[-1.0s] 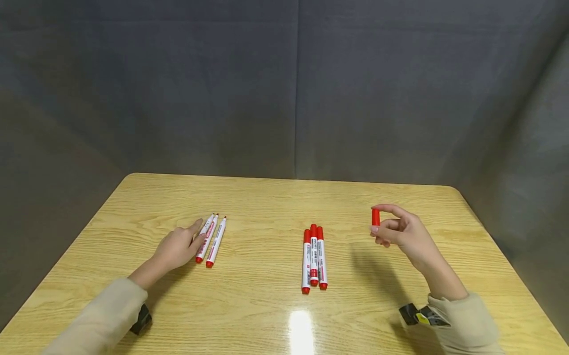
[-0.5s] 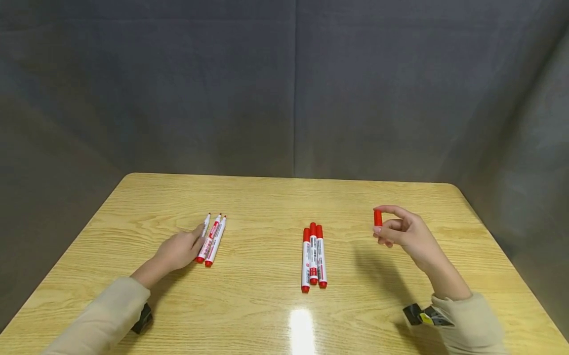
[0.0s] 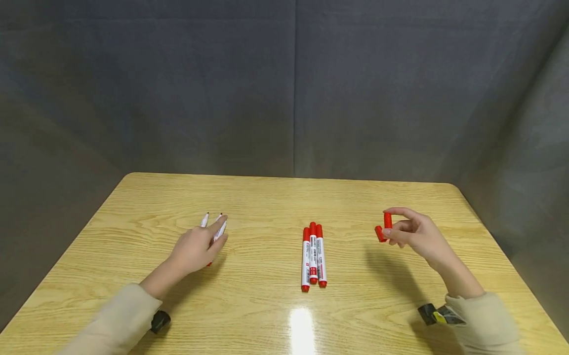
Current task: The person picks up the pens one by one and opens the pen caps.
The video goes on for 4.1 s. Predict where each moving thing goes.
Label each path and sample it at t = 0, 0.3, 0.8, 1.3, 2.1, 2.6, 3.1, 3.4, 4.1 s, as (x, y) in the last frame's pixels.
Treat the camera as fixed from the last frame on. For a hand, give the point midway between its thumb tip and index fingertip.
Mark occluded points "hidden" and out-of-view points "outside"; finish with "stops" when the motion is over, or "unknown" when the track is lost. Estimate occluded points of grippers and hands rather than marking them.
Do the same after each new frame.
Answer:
red marker cap: (388, 220) (395, 219) (403, 221) (403, 225) (398, 229) stops
white marker with red end: (306, 261) (306, 261) (306, 261) (306, 261) (305, 253) (305, 256) (318, 253) (322, 252) (327, 245)
red marker cap: (306, 234) (306, 234) (306, 234) (306, 234) (306, 233) (308, 232) (323, 223) (327, 221) (336, 208)
left hand: (232, 224) (247, 225) (275, 236) (300, 244) (310, 250) (306, 248) (319, 246) (323, 245) (330, 238)
right hand: (379, 219) (385, 218) (395, 218) (393, 224) (393, 228) (394, 216) (360, 210) (338, 209) (328, 205)

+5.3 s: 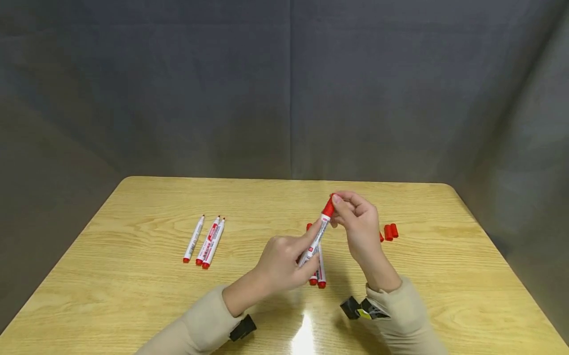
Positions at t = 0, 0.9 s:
white marker with red end: (314, 243) (304, 274)
red marker cap: (329, 206) (408, 187)
left hand: (320, 235) (310, 267)
right hand: (329, 200) (395, 186)

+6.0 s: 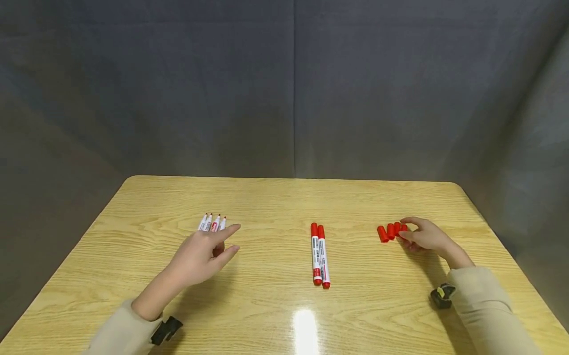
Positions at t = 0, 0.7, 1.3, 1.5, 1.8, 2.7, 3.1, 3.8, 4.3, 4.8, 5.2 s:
white marker with red end: (316, 255) (316, 255) (316, 255) (316, 255) (316, 255) (309, 247) (308, 241) (323, 244) (326, 248) stops
red marker cap: (314, 229) (314, 229) (314, 229) (314, 229) (314, 229) (312, 229) (316, 220) (337, 212) (346, 211) (350, 211) (356, 210)
left hand: (244, 234) (270, 235) (293, 244) (297, 244) (305, 246) (307, 248) (309, 240) (323, 241) (324, 246) (326, 245) (328, 244)
right hand: (394, 225) (403, 223) (395, 222) (390, 222) (385, 223) (375, 228) (369, 232) (339, 221) (334, 219) (338, 220) (341, 217)

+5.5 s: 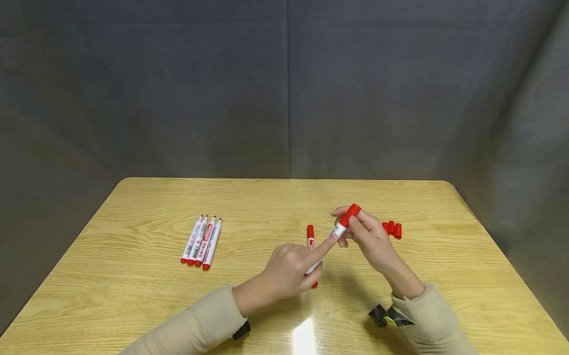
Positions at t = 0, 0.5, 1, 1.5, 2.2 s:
white marker with red end: (331, 240) (328, 247) (324, 247) (323, 244) (311, 244)
red marker cap: (350, 214) (349, 217) (347, 216) (347, 214) (374, 202)
left hand: (325, 245) (323, 248) (328, 249) (321, 248) (308, 246)
right hand: (338, 216) (341, 218) (332, 225) (333, 224) (355, 210)

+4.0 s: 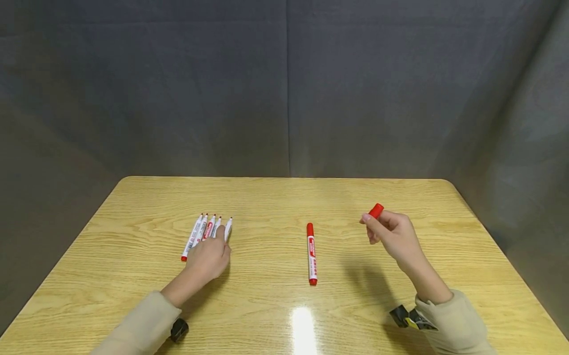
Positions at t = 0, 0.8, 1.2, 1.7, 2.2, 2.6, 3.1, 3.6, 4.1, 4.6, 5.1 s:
red marker cap: (375, 211) (401, 208) (412, 206) (407, 212) (406, 223) (407, 228) (404, 234) stops
left hand: (229, 233) (233, 239) (238, 240) (245, 233) (248, 235) (252, 236) (263, 239) (288, 243) (305, 237) (315, 242) (314, 245)
right hand: (361, 222) (386, 219) (399, 217) (398, 222) (400, 230) (398, 233) (404, 229) (400, 228) (396, 228) (386, 231) (375, 235)

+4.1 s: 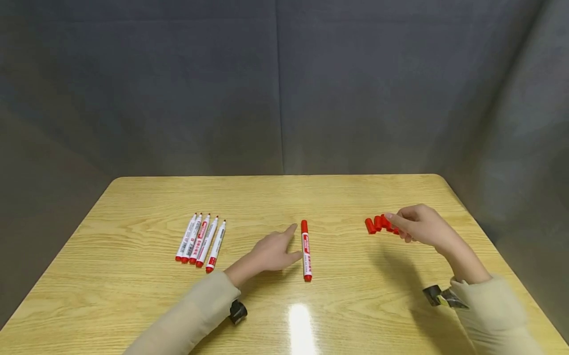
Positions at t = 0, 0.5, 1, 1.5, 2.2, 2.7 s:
white marker with red label: (306, 251) (307, 250) (306, 246) (311, 241) (325, 243) (313, 268)
red marker cap: (304, 226) (305, 225) (307, 226) (315, 218) (335, 212) (385, 197)
left hand: (300, 234) (309, 239) (309, 242) (313, 233) (325, 238) (316, 261)
right hand: (389, 223) (378, 226) (367, 230) (353, 228) (331, 219) (375, 198)

